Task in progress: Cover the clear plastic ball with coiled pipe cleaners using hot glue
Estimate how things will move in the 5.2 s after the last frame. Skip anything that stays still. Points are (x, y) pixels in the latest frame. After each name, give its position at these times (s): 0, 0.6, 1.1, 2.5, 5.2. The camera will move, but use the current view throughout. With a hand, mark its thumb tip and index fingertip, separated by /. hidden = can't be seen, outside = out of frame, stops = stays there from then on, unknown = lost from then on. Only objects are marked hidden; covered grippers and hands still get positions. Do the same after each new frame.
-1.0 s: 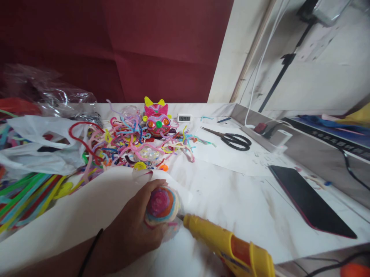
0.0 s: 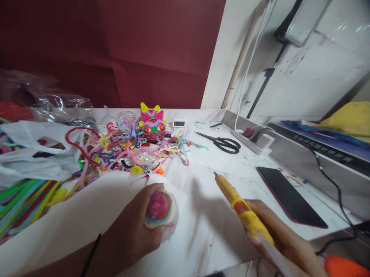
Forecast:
yellow hot glue gun: (244, 214) (222, 184) (229, 194) stops
right hand: (249, 229)/(238, 205) (224, 204)/(217, 197) (179, 224)/(179, 229) (180, 218)/(175, 201) unknown

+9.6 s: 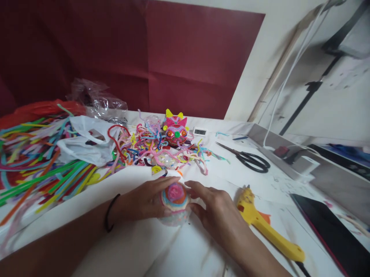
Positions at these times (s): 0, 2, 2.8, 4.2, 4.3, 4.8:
left hand: (175, 214)/(183, 184) (173, 215)/(180, 179) (178, 221)/(183, 183) (179, 206)/(187, 187) (178, 205)/(187, 187) (176, 200)/(183, 189)

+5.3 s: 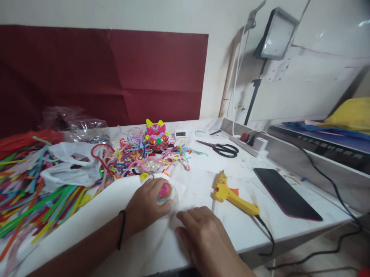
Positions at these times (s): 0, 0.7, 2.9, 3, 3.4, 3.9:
clear plastic ball with coiled pipe cleaners: (166, 195) (169, 197) (158, 204) (158, 204) (160, 200) (162, 200)
yellow hot glue gun: (230, 195) (225, 189) hidden hidden (213, 193) (208, 180)
left hand: (166, 199)/(169, 189) (167, 197)/(173, 187) (171, 198)/(172, 181) (170, 197)/(172, 180) (169, 199)/(176, 179) (170, 198)/(177, 180)
right hand: (184, 227)/(176, 226) (237, 214)/(224, 201) unknown

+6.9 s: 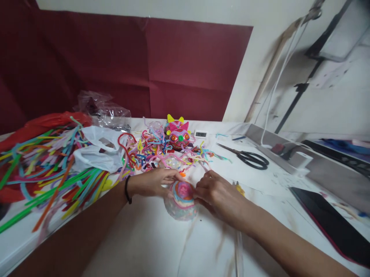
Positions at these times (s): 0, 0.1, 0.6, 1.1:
left hand: (177, 204)/(187, 185) (176, 204)/(189, 185) (180, 209)/(191, 191) (185, 204)/(190, 194)

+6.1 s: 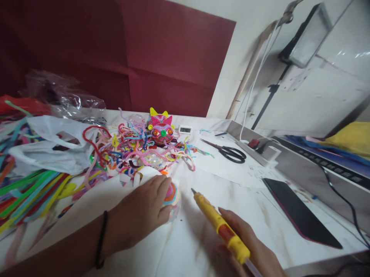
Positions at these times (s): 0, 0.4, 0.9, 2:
clear plastic ball with coiled pipe cleaners: (171, 198) (171, 197) (171, 197) (166, 205)
yellow hot glue gun: (221, 227) (213, 203) (231, 215) hidden
left hand: (164, 204)/(173, 190) (165, 203)/(172, 190) (166, 205)/(172, 194) (160, 215)/(171, 198)
right hand: (220, 241)/(213, 213) (225, 212)/(211, 198) (180, 205)/(179, 213) (172, 199)/(168, 200)

